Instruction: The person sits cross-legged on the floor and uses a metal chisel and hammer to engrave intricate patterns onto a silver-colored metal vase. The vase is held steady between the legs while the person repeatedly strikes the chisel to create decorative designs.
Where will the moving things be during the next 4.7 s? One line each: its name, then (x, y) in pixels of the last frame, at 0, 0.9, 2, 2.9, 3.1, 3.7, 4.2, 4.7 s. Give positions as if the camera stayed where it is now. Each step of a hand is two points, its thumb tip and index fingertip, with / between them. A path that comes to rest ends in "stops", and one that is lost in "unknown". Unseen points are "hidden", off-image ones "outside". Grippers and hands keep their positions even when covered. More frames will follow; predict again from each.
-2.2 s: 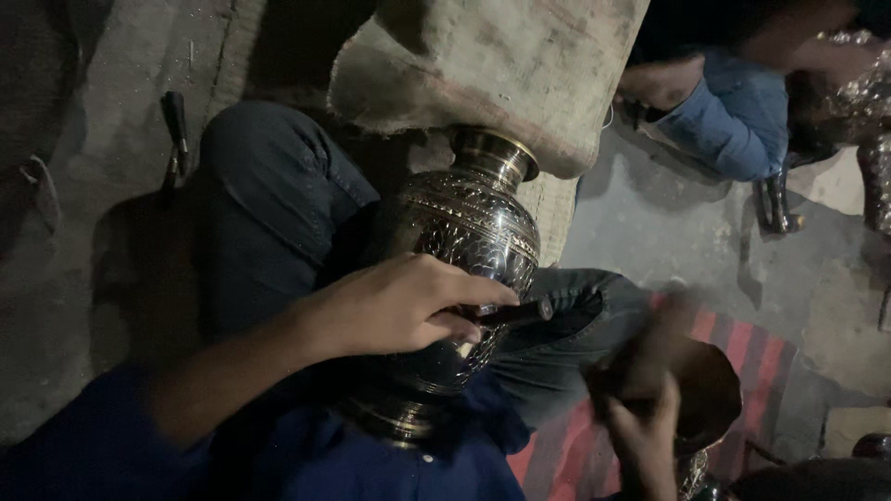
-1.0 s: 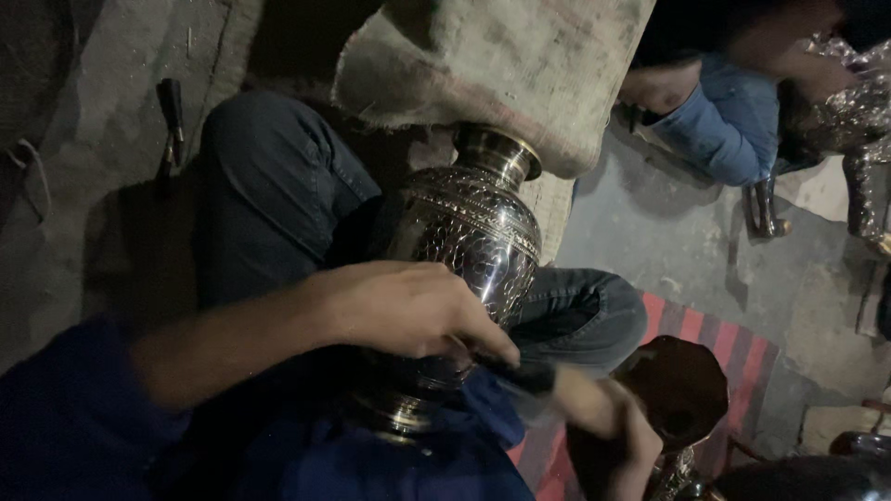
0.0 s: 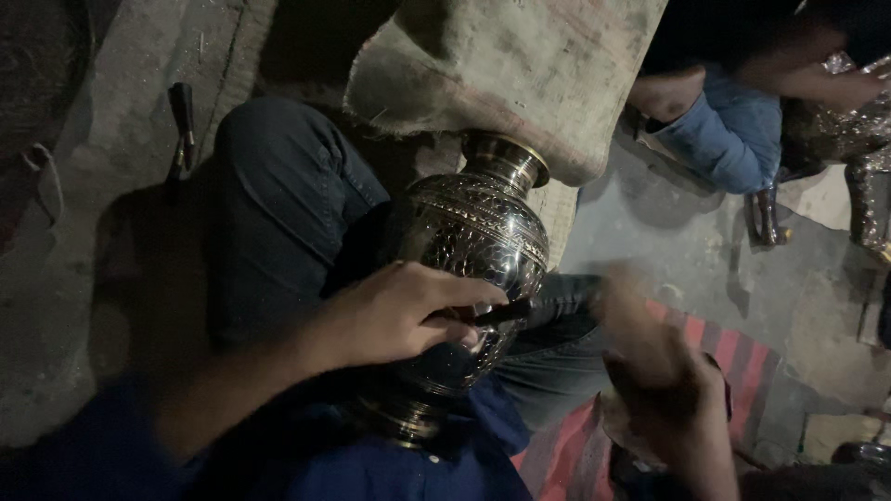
dark metal chisel: (493, 315) (506, 368) (492, 323) (485, 331) (483, 322) (566, 356) (566, 366) (559, 387)
flat wooden mallet: (638, 334) (596, 407) (617, 347) (603, 353) (595, 348) (525, 397) (615, 421) (545, 436)
left hand: (477, 349)/(510, 297) (464, 372)/(511, 355) (464, 349)/(504, 311) (456, 351)/(496, 322) (457, 342)/(492, 304) (536, 379)/(570, 343) (534, 385)/(567, 356) (524, 398)/(564, 382)
right hand: (657, 351)/(628, 339) (602, 392)/(626, 377) (619, 379)/(640, 352) (611, 383)/(627, 352) (621, 379)/(637, 359) (507, 445)/(538, 393) (558, 451)/(599, 419) (512, 458)/(557, 436)

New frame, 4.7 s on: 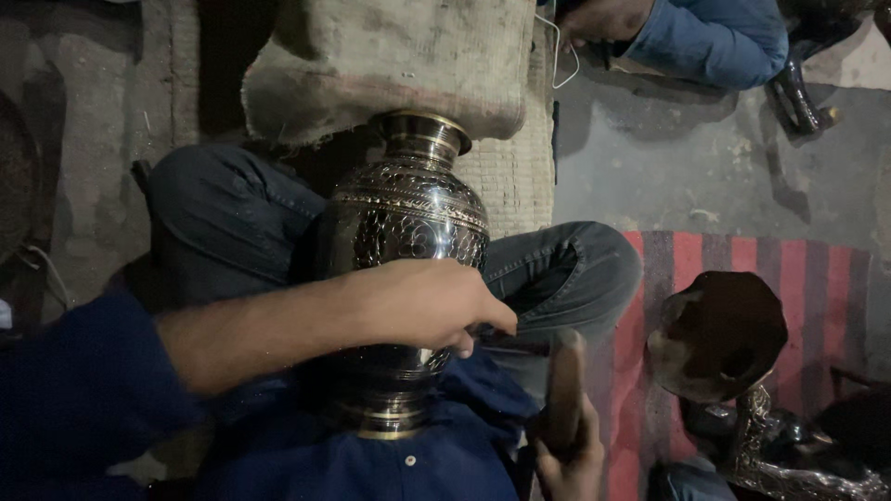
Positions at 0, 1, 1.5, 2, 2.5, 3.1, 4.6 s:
dark metal chisel: (508, 338) (507, 330) (476, 294) (432, 289) (485, 295) (497, 327) (459, 286)
flat wooden mallet: (562, 397) (619, 389) (609, 298) (562, 287) (545, 333) (614, 384) (606, 291)
left hand: (471, 357)/(515, 332) (471, 349)/(512, 322) (461, 324)/(474, 281) (439, 321)/(431, 279) (458, 331)/(500, 281) (459, 351)/(504, 321) (447, 314)/(459, 265)
right hand: (533, 426)/(575, 394) (541, 416)/(591, 383) (630, 326)/(625, 296) (641, 339)/(636, 278) (551, 388)/(576, 334) (544, 405)/(591, 367) (655, 300)/(633, 288)

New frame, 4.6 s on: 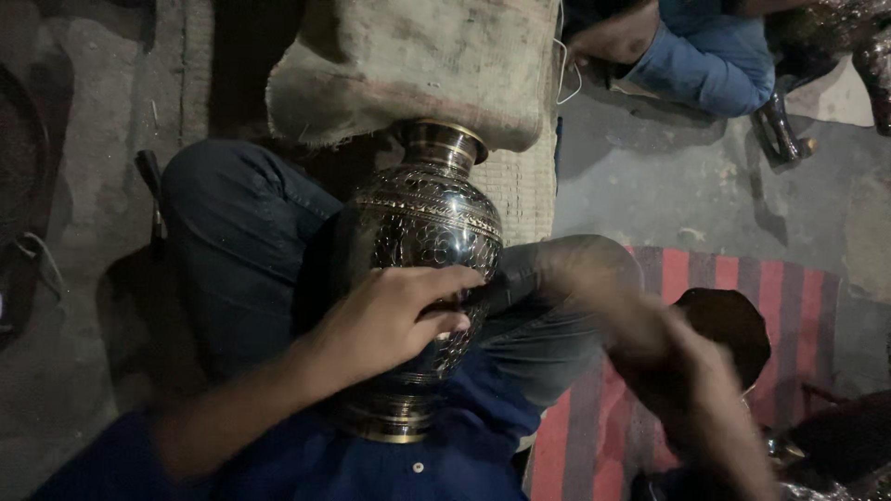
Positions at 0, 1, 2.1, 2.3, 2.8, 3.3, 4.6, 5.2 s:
dark metal chisel: (483, 296) (512, 319) (512, 347) (512, 353) (501, 308) (464, 284) (442, 265) (398, 284)
flat wooden mallet: (613, 306) (646, 371) (545, 379) (573, 417) (672, 382) (588, 274) (661, 198) (512, 236)
left hand: (471, 324)/(483, 276) (476, 343)/(512, 312) (466, 354)/(518, 344) (467, 355)/(513, 344) (470, 329)/(505, 296) (458, 314)/(463, 266) (446, 298)/(446, 264) (426, 304)/(409, 286)
right hand: (662, 317)/(637, 304) (570, 405)/(600, 371) (528, 424)/(564, 382) (537, 421)/(577, 403) (612, 389)/(628, 357) (678, 284)/(648, 284) (630, 315)/(626, 236) (627, 273)/(577, 188)

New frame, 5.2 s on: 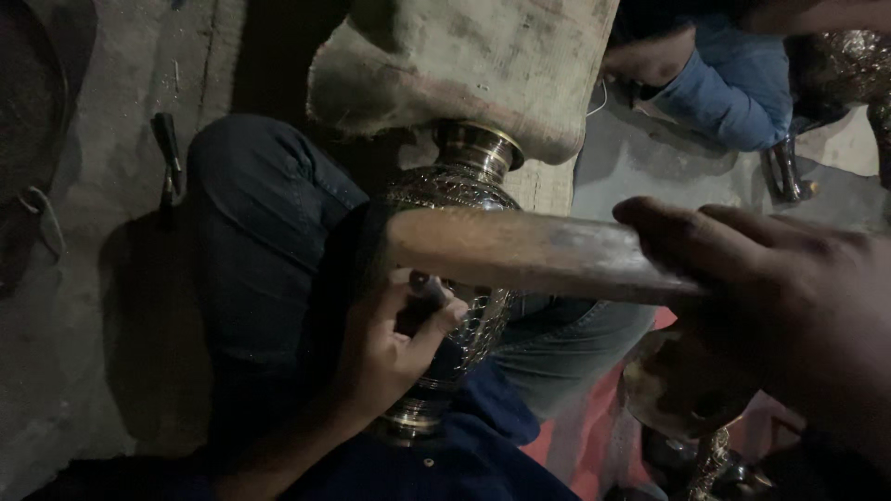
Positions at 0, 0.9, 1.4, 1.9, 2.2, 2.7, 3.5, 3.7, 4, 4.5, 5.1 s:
dark metal chisel: (432, 292) (463, 258) (535, 283) (523, 270) (503, 261) (454, 263) (474, 259) (496, 255) (540, 273) (528, 263) (461, 254)
flat wooden mallet: (550, 256) (622, 226) (626, 284) (681, 251) (608, 246) (593, 224) (617, 223) (597, 235) (580, 274) (675, 246) (585, 238)
left hand: (459, 316)/(444, 296) (487, 292)/(479, 266) (506, 313)/(539, 273) (506, 300)/(525, 263) (496, 297)/(505, 259) (474, 302)/(462, 275) (481, 296)/(473, 260) (505, 287)/(517, 241) (506, 304)/(542, 265) (504, 295)/(527, 257) (477, 286)/(462, 258)
right hand: (666, 308)/(625, 217) (662, 332)/(675, 232) (601, 332)/(631, 282) (650, 290)/(656, 271) (680, 260)/(657, 251) (650, 287)/(644, 194) (673, 272)/(673, 196) (661, 287)/(648, 257) (600, 332)/(622, 282) (638, 293)/(643, 261) (654, 283)/(644, 195)

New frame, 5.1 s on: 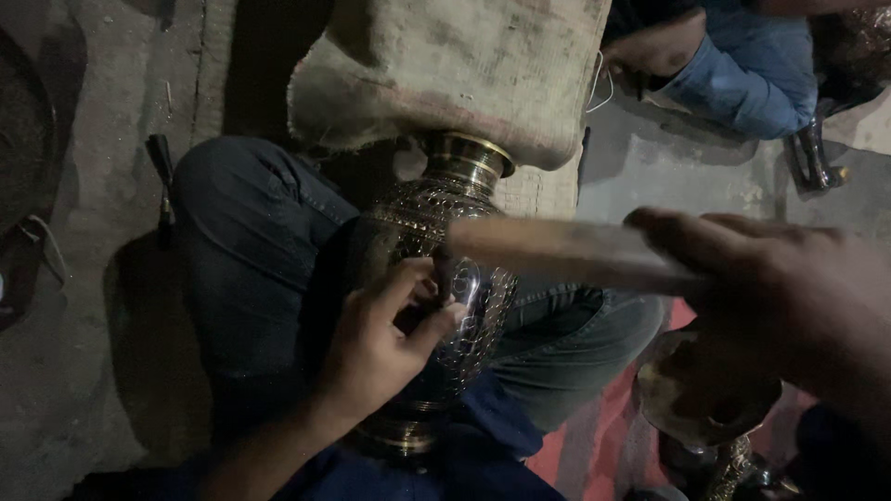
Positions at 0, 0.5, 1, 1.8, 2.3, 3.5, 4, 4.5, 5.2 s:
dark metal chisel: (444, 276) (434, 281) (511, 268) (534, 289) (483, 270) (520, 275) (553, 305) (545, 293) (477, 263)
flat wooden mallet: (578, 255) (560, 239) (605, 270) (673, 303) (612, 249) (652, 269) (587, 331) (661, 324) (651, 237)
left hand: (461, 310)/(445, 280) (461, 311)/(445, 293) (499, 311)/(510, 268) (506, 315)/(537, 280) (482, 305)/(483, 257) (498, 311)/(515, 275) (516, 325)/(562, 299) (513, 316)/(546, 280) (491, 296)/(477, 258)
right hand: (652, 303)/(639, 208) (654, 321)/(633, 200) (649, 318)/(642, 279) (616, 360)/(644, 313) (700, 299)/(660, 207) (649, 341)/(660, 283) (564, 388)/(597, 334) (601, 379)/(636, 332) (688, 257)/(665, 232)

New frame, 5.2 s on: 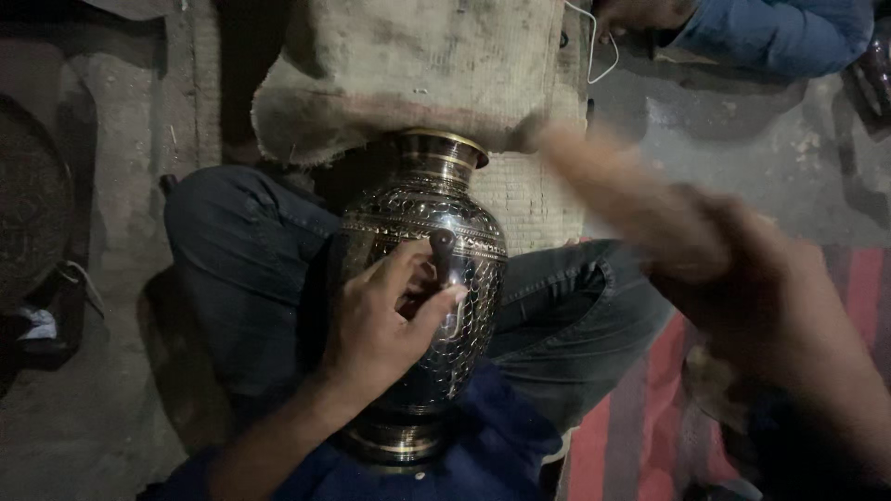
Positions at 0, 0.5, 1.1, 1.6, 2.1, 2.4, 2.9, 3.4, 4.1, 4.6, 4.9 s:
dark metal chisel: (443, 259) (473, 254) (536, 295) (542, 303) (503, 257) (475, 252) (490, 252) (532, 280) (550, 316) (539, 332) (544, 309)
flat wooden mallet: (638, 206) (626, 239) (578, 316) (671, 348) (635, 273) (644, 236) (637, 252) (679, 290) (593, 371) (594, 386) (652, 383)
left hand: (460, 292)/(443, 254) (472, 294)/(463, 261) (499, 319)/(543, 289) (496, 319)/(536, 295) (485, 293)/(501, 247) (481, 290)/(474, 243) (486, 292)/(486, 248) (497, 308)/(528, 273) (496, 334)/(543, 316) (498, 337)/(540, 329) (498, 327)/(541, 299)
right hand: (677, 224)/(656, 198) (697, 236)/(672, 225) (577, 398)/(609, 331) (589, 401)/(635, 347) (646, 354)/(662, 280) (681, 293)/(677, 243) (683, 283)/(677, 239) (627, 364)/(654, 297) (550, 433)/(598, 383) (545, 428)/(606, 395) (572, 428)/(620, 390)

